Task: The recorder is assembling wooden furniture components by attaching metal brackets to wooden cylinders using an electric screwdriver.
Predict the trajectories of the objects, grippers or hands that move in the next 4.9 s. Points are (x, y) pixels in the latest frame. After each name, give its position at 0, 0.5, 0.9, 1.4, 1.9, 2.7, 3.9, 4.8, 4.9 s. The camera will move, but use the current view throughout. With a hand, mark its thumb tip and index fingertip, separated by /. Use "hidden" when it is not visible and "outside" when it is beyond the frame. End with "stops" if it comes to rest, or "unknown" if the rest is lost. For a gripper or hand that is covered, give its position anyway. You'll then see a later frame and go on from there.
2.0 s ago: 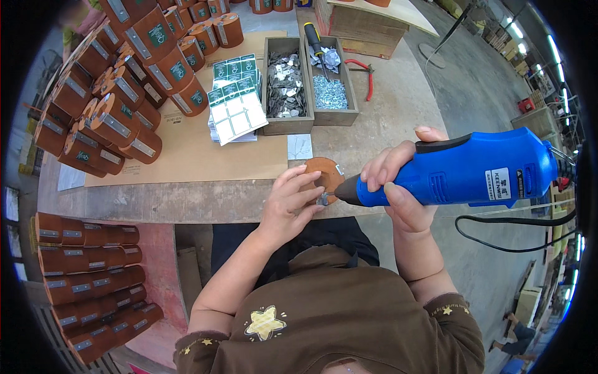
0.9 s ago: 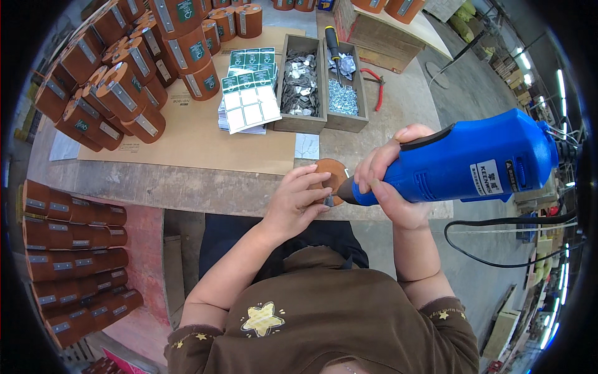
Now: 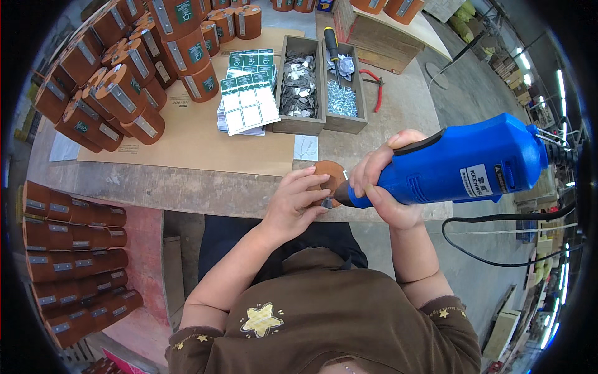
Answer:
blue electric screwdriver: (446, 165) (445, 165) (445, 152) (413, 181) (406, 176) (413, 187) (410, 183) (412, 190) (400, 182)
left hand: (320, 209)/(327, 193) (321, 209)/(327, 192) (318, 209)/(325, 193) (318, 212)/(315, 192) (318, 201)/(322, 186) (301, 189)/(321, 181) (346, 95)/(348, 90) (335, 108)/(333, 109) (325, 105)/(324, 106)
right hand: (364, 187)/(389, 140) (359, 187)/(372, 152) (383, 176)/(402, 114) (409, 174)/(407, 166) (401, 171)/(401, 168) (412, 180)/(412, 169) (409, 182)/(408, 168) (406, 186)/(407, 175) (398, 180)/(398, 169)

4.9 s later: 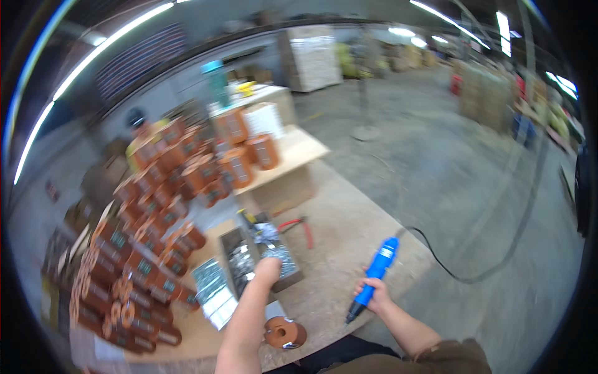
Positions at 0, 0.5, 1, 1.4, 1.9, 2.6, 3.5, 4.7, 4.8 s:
blue electric screwdriver: (374, 278) (376, 279) (357, 275) (352, 296) (356, 297) (347, 321) (359, 296) (363, 268) (362, 266)
small silver screw: hidden hidden hidden hidden (314, 358) (318, 364) (325, 353) hidden hidden
left hand: (281, 267)/(282, 266) (269, 325)/(272, 330) (307, 363)/(308, 359) (298, 357)/(303, 356) (310, 362)/(315, 361) (313, 365)/(320, 366) (324, 355)/(325, 358) (248, 358)/(249, 356) (250, 356)/(249, 354)
right hand: (368, 281)/(367, 269) (368, 281)/(366, 270) (346, 283)/(340, 259) (336, 317)/(331, 287) (364, 286)/(346, 261) (360, 324)/(340, 278) (364, 303)/(349, 267) (365, 254)/(360, 252) (364, 255)/(358, 252)

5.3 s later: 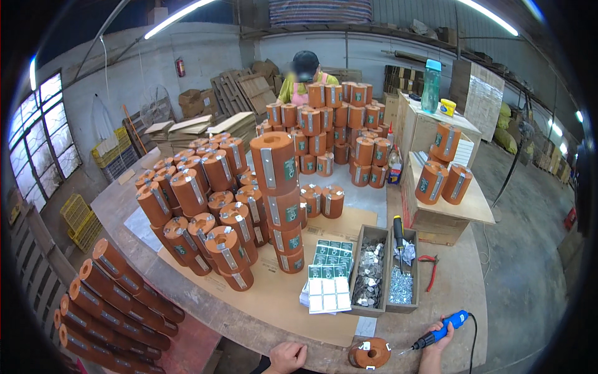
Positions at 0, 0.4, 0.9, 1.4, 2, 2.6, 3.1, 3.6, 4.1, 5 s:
blue electric screwdriver: (441, 330) (442, 329) (441, 329) (454, 323) (468, 325) (477, 337) (449, 331) (444, 331) (432, 325) (410, 321)
left hand: (303, 344)/(302, 346) (305, 346)/(300, 350) (304, 344)/(299, 350) (326, 335)/(326, 330) (397, 344)/(397, 345) (370, 306)/(372, 302) (362, 337)/(360, 337) (363, 334)/(359, 337) (350, 319)/(350, 316) (374, 348)/(376, 301)
right hand: (451, 322)/(445, 315) (453, 323)/(445, 315) (452, 323)/(445, 315) (464, 314)/(457, 304) (479, 320)/(479, 300) (485, 334)/(492, 308) (420, 335)/(446, 302) (395, 339)/(422, 307) (376, 343)/(394, 312) (373, 343)/(385, 311)

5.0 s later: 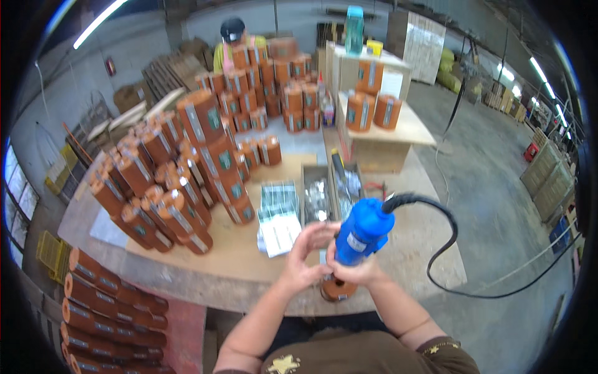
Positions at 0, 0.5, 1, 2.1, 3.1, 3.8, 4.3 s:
blue electric screwdriver: (360, 236) (367, 234) (371, 234) (381, 228) (377, 230) (374, 232) (415, 233)
left hand: (332, 270)/(321, 225) (339, 288)/(325, 243) (368, 286)/(350, 224) (328, 267)/(333, 264) (330, 277)/(325, 274) (327, 275)/(327, 275) (326, 272)/(326, 272)
right hand: (329, 265)/(332, 231) (334, 260)/(340, 223) (336, 257)/(344, 219) (335, 256)/(345, 217) (334, 257)/(343, 219) (326, 265)/(329, 233) (387, 246)/(396, 207)

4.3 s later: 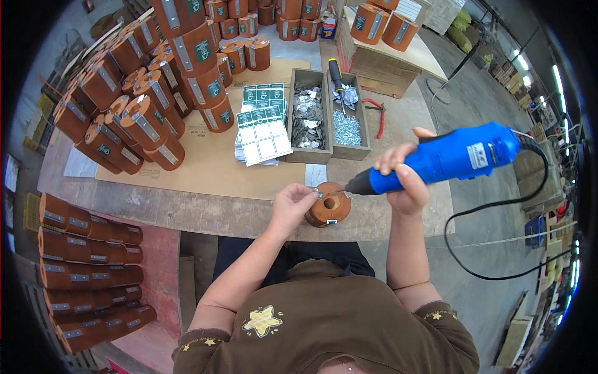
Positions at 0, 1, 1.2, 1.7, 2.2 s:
blue electric screwdriver: (435, 160) (424, 183) (419, 187) (415, 187) (420, 197)
left hand: (313, 192)/(312, 193) (320, 187)/(309, 189) (322, 192)/(306, 192) (327, 203)/(311, 187) (324, 205)/(318, 180)
right hand: (400, 168)/(414, 124) (416, 183)/(418, 171) (412, 187)/(413, 176) (408, 184)/(408, 173) (415, 192)/(414, 179)

